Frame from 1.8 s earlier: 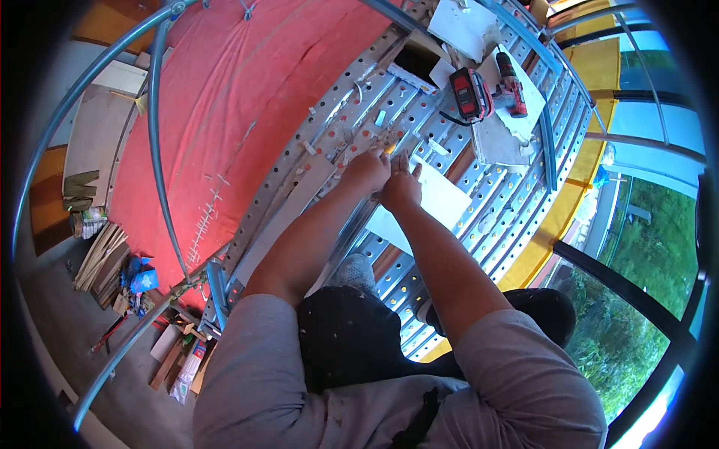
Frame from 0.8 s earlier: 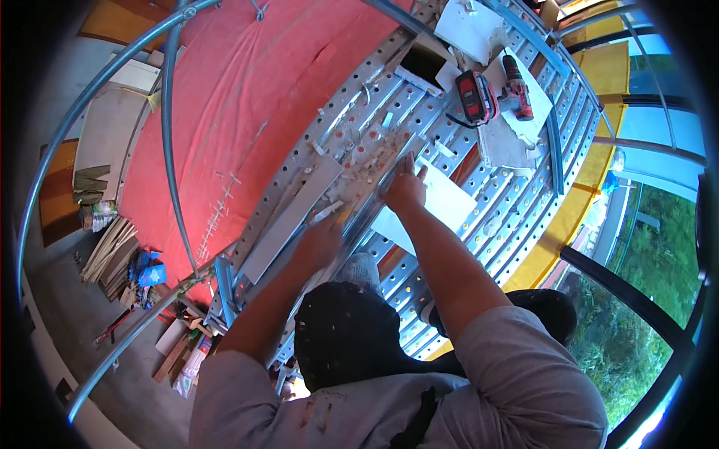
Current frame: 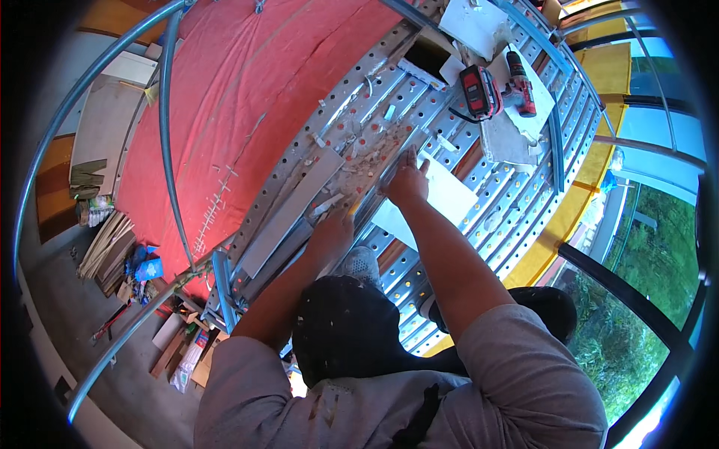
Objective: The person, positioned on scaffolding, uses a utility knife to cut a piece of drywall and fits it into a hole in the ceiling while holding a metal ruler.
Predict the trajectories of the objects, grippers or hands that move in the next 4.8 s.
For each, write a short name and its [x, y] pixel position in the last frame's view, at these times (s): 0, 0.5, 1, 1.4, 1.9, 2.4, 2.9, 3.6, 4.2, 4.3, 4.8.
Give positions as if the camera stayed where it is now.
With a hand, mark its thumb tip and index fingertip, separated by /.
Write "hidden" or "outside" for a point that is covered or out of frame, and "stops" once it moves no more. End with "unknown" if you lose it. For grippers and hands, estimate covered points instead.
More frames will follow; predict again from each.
white rectangular drywall panel: [427, 203] [427, 203] [407, 198] [409, 205] [495, 193] [584, 263] [582, 268] [564, 242] [516, 238] [556, 260] [584, 270]
yellow utility knife: [353, 208] [324, 235] [320, 223] [320, 213] [323, 228] hidden hidden hidden hidden hidden hidden
silver metal straightedge: [374, 200] [376, 198] [361, 166] stops
left hand: [350, 214]/[344, 205] [338, 250]/[321, 229] [336, 236]/[315, 217] [328, 226]/[306, 209] [401, 130]/[387, 130] [554, 153]/[510, 136] [551, 153]/[509, 142] [522, 137]/[497, 129] [349, 173]/[338, 166] [322, 223]/[311, 216] [283, 172]/[274, 164]
right hand: [382, 185]/[406, 148] [381, 184]/[408, 148] [415, 165]/[440, 154] [422, 163]/[437, 168] [538, 140]/[537, 157] [640, 199]/[614, 201] [640, 202]/[616, 197] [627, 188]/[607, 190] [551, 212]/[561, 210] [560, 214]/[572, 212] [584, 226]/[595, 219]

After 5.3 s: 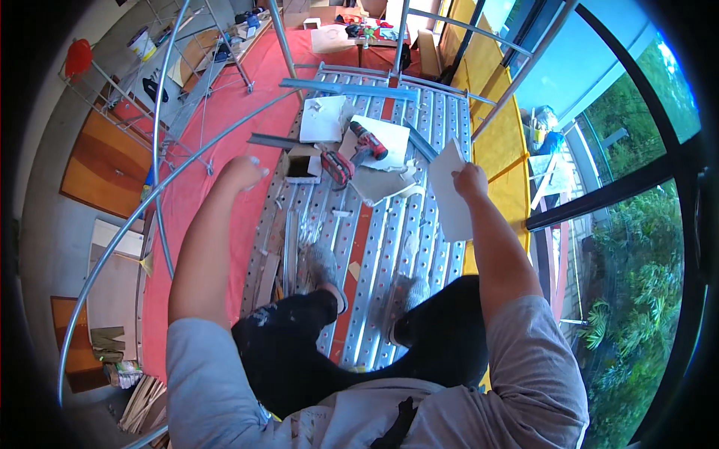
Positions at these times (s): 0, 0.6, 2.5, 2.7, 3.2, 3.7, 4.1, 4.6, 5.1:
white rectangular drywall panel: [452, 191] [437, 191] [427, 190] [431, 190] [429, 190] [431, 190] [426, 187] [428, 189] [431, 192]
blue hacksaw blade: hidden hidden [315, 99] [323, 100] [311, 103] [313, 107] [296, 109] [283, 117] [277, 80]
left hand: [267, 168]/[256, 157] [305, 141]/[289, 140] [325, 103]/[322, 103] [324, 105]/[320, 105] [309, 105]/[307, 108] [310, 110]/[308, 114] [295, 112]/[292, 117] [288, 118]/[285, 124] [274, 73]/[272, 75]
right hand: [454, 170]/[464, 167] [438, 175]/[448, 175] [436, 186]/[446, 180] stops

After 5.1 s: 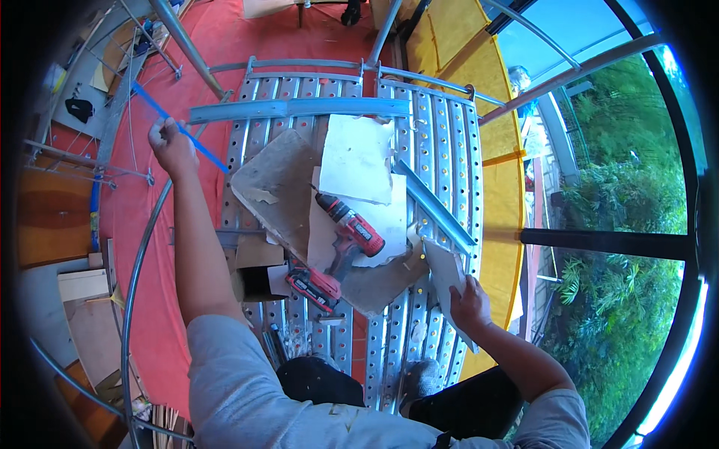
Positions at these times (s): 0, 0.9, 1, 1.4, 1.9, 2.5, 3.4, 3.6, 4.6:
white rectangular drywall panel: [448, 290] [458, 289] [462, 296] [442, 334] [390, 365] [349, 377] [350, 370] stops
blue hacksaw blade: [180, 128] [299, 245] [301, 259] [279, 267] [251, 355] [285, 416] hidden hidden hidden
left hand: [171, 119]/[170, 118] [302, 237]/[304, 232] [306, 247]/[307, 240] [288, 264]/[287, 251] [257, 367]/[253, 352] [295, 427]/[286, 420] [303, 397]/[299, 392] [302, 396]/[297, 390] [306, 389]/[300, 385]
right hand: [454, 287]/[464, 276] [465, 277]/[474, 260] [471, 283]/[479, 264] [453, 326]/[452, 305] [394, 362]/[388, 346] [342, 373]/[335, 362] [304, 356]/[305, 342] [300, 363]/[308, 349] [306, 362]/[308, 348]

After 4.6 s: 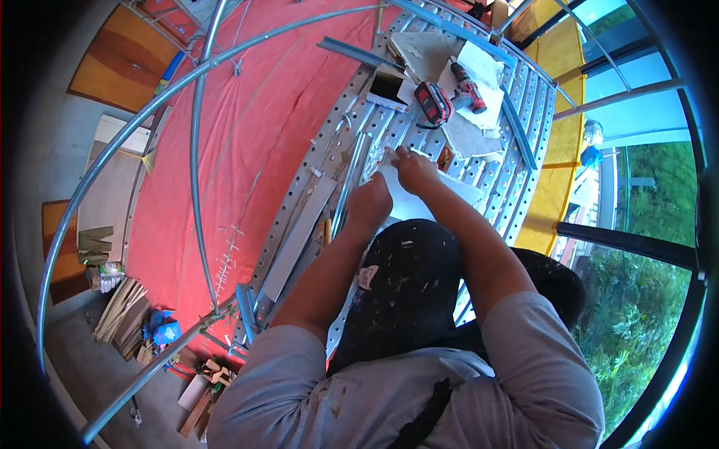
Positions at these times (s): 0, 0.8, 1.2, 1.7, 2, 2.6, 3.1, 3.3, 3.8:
white rectangular drywall panel: [422, 191] [424, 196] [425, 192] [411, 177] [426, 173] stops
left hand: [381, 186]/[377, 183] [377, 199]/[373, 198] [379, 193]/[376, 192] [375, 181]/[371, 177] [379, 178]/[375, 173] [378, 171]/[374, 170] [371, 179]/[369, 177] [375, 171]/[372, 169] [370, 189]/[366, 187]
right hand: [397, 160]/[404, 154] [397, 163]/[403, 155] [398, 161]/[403, 154] [402, 141]/[406, 131] [410, 149]/[412, 130] [414, 144]/[411, 131] [413, 142]/[409, 134] [412, 143]/[408, 136] [408, 154]/[413, 136]

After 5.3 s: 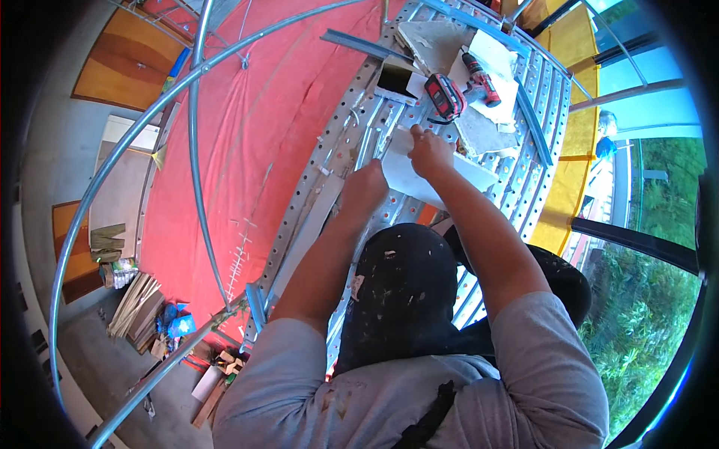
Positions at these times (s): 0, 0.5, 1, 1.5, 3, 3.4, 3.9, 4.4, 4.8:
left hand: [375, 177]/[373, 174] [377, 188]/[374, 187] [374, 182]/[371, 180] [375, 173]/[374, 170] [377, 172]/[374, 168] [375, 174]/[372, 171] [376, 186]/[373, 181] [371, 204]/[367, 199] [371, 201]/[367, 196]

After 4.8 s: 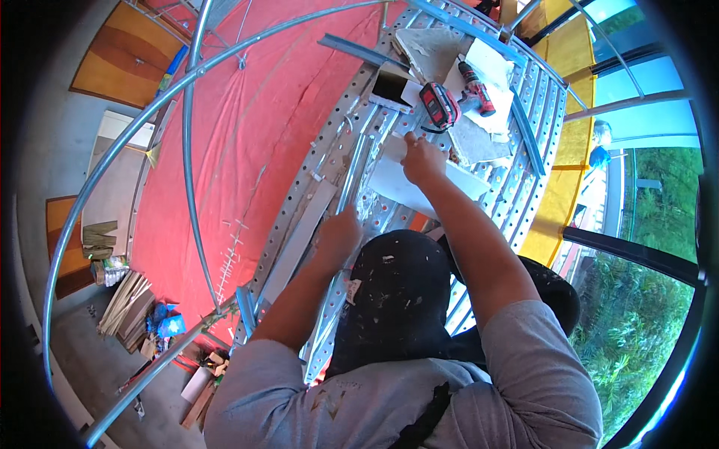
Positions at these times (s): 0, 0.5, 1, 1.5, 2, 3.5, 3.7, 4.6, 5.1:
white rectangular drywall panel: [426, 180] [420, 179] [411, 178] [422, 176] [422, 176] [419, 171] [427, 171] [422, 172] [427, 174]
left hand: [355, 209]/[351, 204] [350, 207]/[346, 201] [356, 193]/[352, 188] [360, 207]/[356, 203] [362, 211]/[358, 207] [368, 196]/[363, 191] [361, 198]/[359, 196] [366, 189]/[361, 186] [363, 206]/[359, 203]

